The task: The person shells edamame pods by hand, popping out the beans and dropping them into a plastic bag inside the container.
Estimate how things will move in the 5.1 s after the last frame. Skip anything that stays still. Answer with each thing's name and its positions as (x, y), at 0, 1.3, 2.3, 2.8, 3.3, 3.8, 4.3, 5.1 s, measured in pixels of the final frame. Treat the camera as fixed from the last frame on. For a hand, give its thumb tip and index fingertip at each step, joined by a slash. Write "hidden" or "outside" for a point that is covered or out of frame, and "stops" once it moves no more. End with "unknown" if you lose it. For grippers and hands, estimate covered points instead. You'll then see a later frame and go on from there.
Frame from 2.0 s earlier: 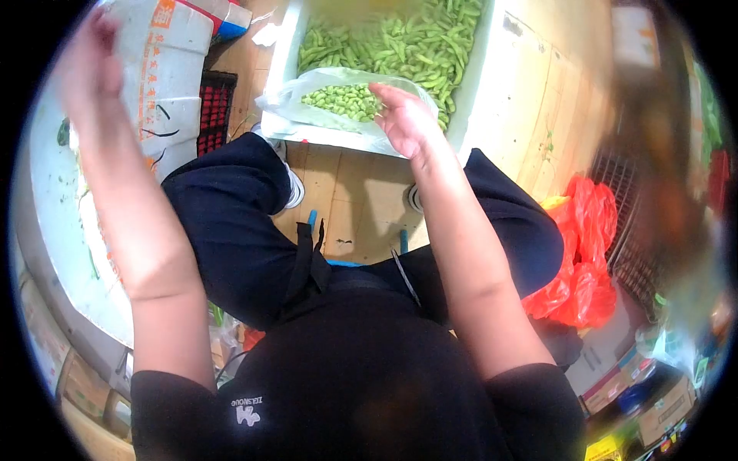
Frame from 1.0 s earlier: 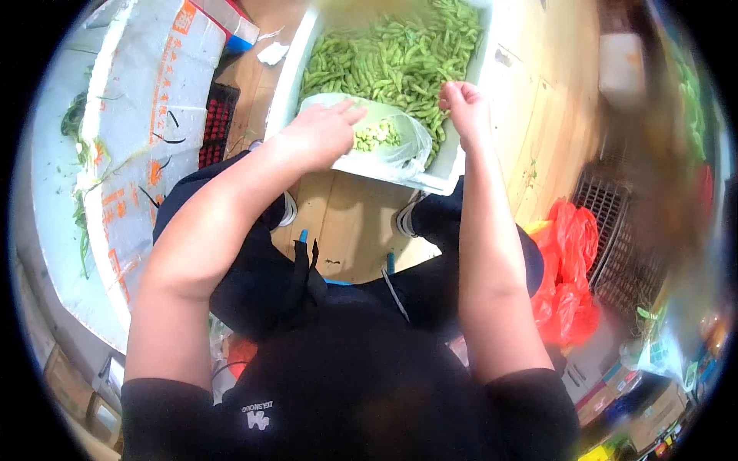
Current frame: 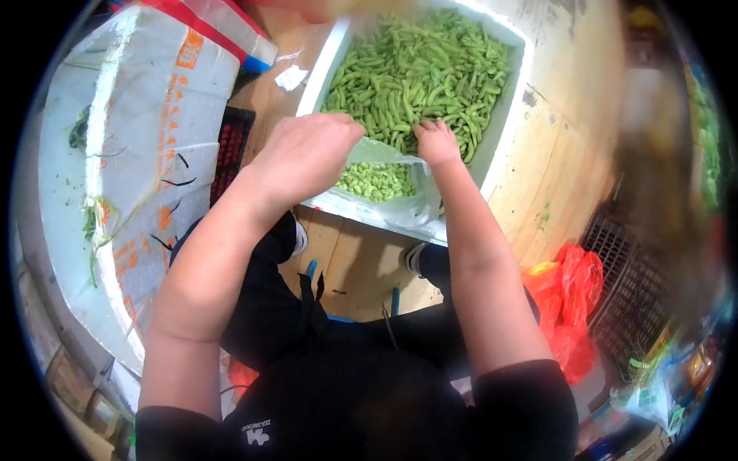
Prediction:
green edamame pod: hidden (434, 180) (457, 155) (457, 160) (464, 172) (465, 175) (469, 175) (459, 162)
left hand: (342, 143)/(352, 136) (428, 185)/(419, 171) (453, 168)/(455, 151) (450, 173)/(451, 156) (455, 184)/(457, 169) (458, 187)/(459, 172) (455, 172)/(462, 162) (445, 160)/(450, 151)
right hand: (424, 138)/(418, 129) (451, 192)/(449, 184) (470, 164)/(468, 151) (468, 171)/(469, 167) (467, 183)/(477, 185) (474, 177)/(473, 181) (487, 175)/(484, 168) (477, 165)/(473, 154)

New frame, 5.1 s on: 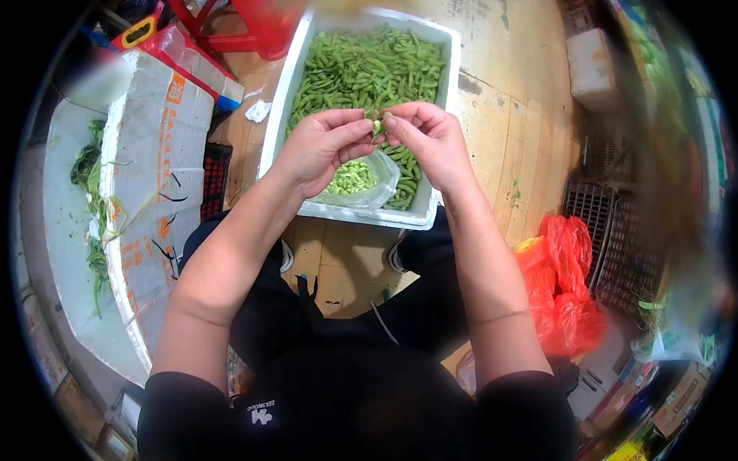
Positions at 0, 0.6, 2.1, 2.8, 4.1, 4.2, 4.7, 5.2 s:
green edamame pod: (376, 123) (379, 125) (364, 140) (364, 144) (349, 148) (349, 150) (210, 56) hidden
left hand: (364, 123)/(370, 119) (369, 127)/(363, 107) (361, 151)/(353, 129) (362, 146)/(355, 129) (346, 143)/(336, 139) (346, 146)/(336, 142) (215, 74)/(209, 66) (94, 115)/(108, 91)
right hand: (389, 120)/(386, 115) (381, 131)/(380, 122) (373, 141)/(371, 135) (371, 149)/(373, 143) (359, 149)/(356, 142) (358, 150)/(358, 143) (350, 188)/(337, 179) (403, 135)/(398, 134)

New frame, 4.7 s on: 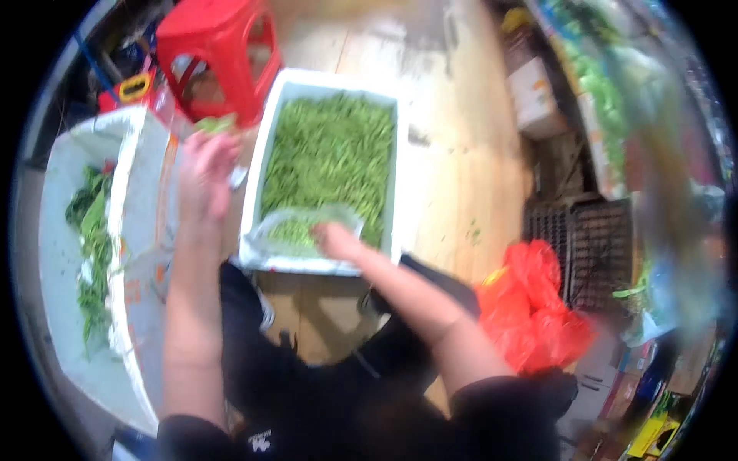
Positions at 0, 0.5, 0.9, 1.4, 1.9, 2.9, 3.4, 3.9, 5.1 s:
green edamame pod: hidden hidden hidden hidden (343, 172) (330, 187) (324, 192) (329, 204) (363, 154)
left hand: (219, 140)/(213, 133) (122, 154)/(135, 137) (258, 141)/(262, 138) (294, 165)/(297, 159) (314, 182)/(317, 166) (328, 198)/(327, 186) (324, 200)/(324, 184) (327, 211)/(324, 203) (331, 197)/(340, 197)
right hand: (321, 240)/(310, 233) (362, 192)/(358, 191) (371, 206)/(372, 195) (368, 211)/(367, 208) (349, 170)/(345, 166) (337, 191)/(333, 193) (339, 189)/(333, 183) (340, 210)/(335, 199) (361, 160)/(350, 159)

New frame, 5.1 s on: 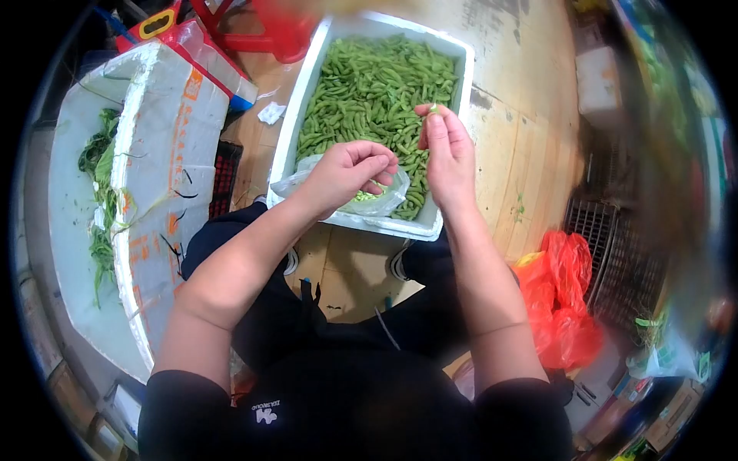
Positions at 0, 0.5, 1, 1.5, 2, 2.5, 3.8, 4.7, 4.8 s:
green edamame pod: (434, 111) (387, 138) (386, 144) (385, 150) (389, 155) (386, 155) (385, 150) (378, 149) (372, 149)
left hand: (384, 156)/(395, 157) (385, 152)/(389, 135) (383, 157)/(383, 137) (382, 159)/(384, 144) (389, 167)/(385, 156) (386, 164)/(389, 158) (379, 156)/(380, 149) (381, 158)/(378, 144) (379, 157)/(377, 142)
right hand: (430, 117)/(416, 113) (393, 142)/(384, 123) (396, 152)/(391, 138) (396, 155)/(394, 149) (399, 158)/(396, 154) (396, 158)/(392, 154) (389, 162)/(388, 147) (398, 141)/(400, 128) (405, 135)/(400, 126)

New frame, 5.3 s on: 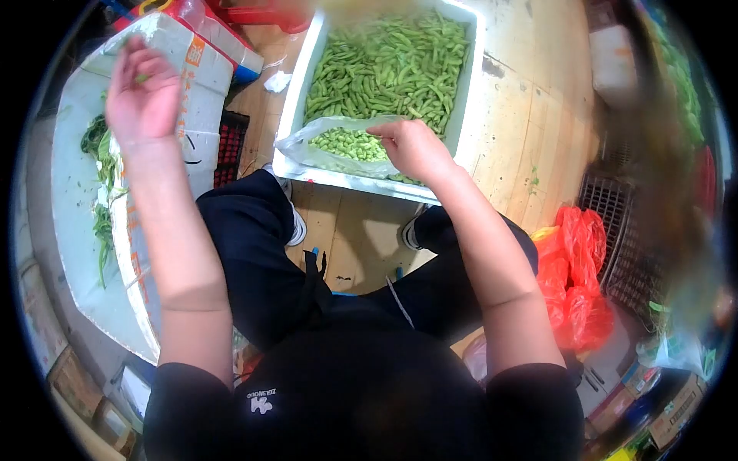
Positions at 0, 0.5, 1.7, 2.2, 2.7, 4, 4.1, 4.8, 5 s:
green edamame pod half: (142, 78) (220, 62) (399, 84) (396, 94) (394, 99) (403, 103) stops
left hand: (124, 56)/(132, 38) (178, 45)/(221, 19) (391, 97)/(395, 76) (391, 105)/(392, 90) (385, 110)/(385, 100) (400, 112)/(397, 103) stops
right hand: (387, 138)/(376, 130) (390, 113)/(384, 104) (404, 95)/(399, 84) (404, 103)/(402, 95) (402, 109)/(401, 99) (406, 107)/(411, 110) (409, 107)/(411, 112) (408, 101)/(410, 109) (410, 101)/(411, 105)

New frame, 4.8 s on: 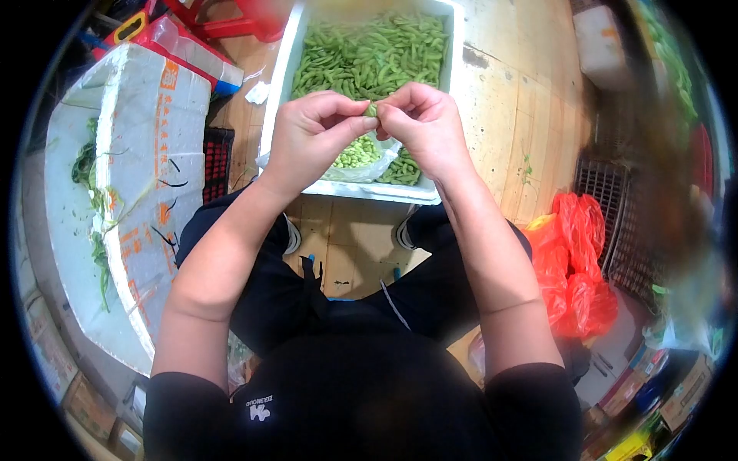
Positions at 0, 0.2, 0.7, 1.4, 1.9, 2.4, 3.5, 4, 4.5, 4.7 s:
green edamame pod half: (371, 111) (373, 109) (371, 100) (360, 111) (135, 65) hidden hidden hidden hidden hidden
green edamame pod: hidden hidden hidden hidden hidden hidden hidden (382, 98) (359, 114) (357, 128)
left hand: (371, 121)/(369, 112) (369, 119)/(371, 111) (357, 105)/(369, 88) (358, 113)/(366, 106) (137, 76)/(142, 54) (69, 160)/(80, 138) (289, 128)/(291, 114) (315, 104)/(326, 89) (341, 123)/(345, 107) (344, 133)/(345, 126)
right hand: (377, 108)/(380, 116) (379, 108)/(381, 111) (390, 97)/(389, 98) (381, 98)/(370, 82) (371, 140)/(365, 125) (401, 115)/(393, 105) (374, 109)/(365, 104) (383, 99)/(382, 91) (375, 112)/(366, 100) (363, 139)/(356, 123)

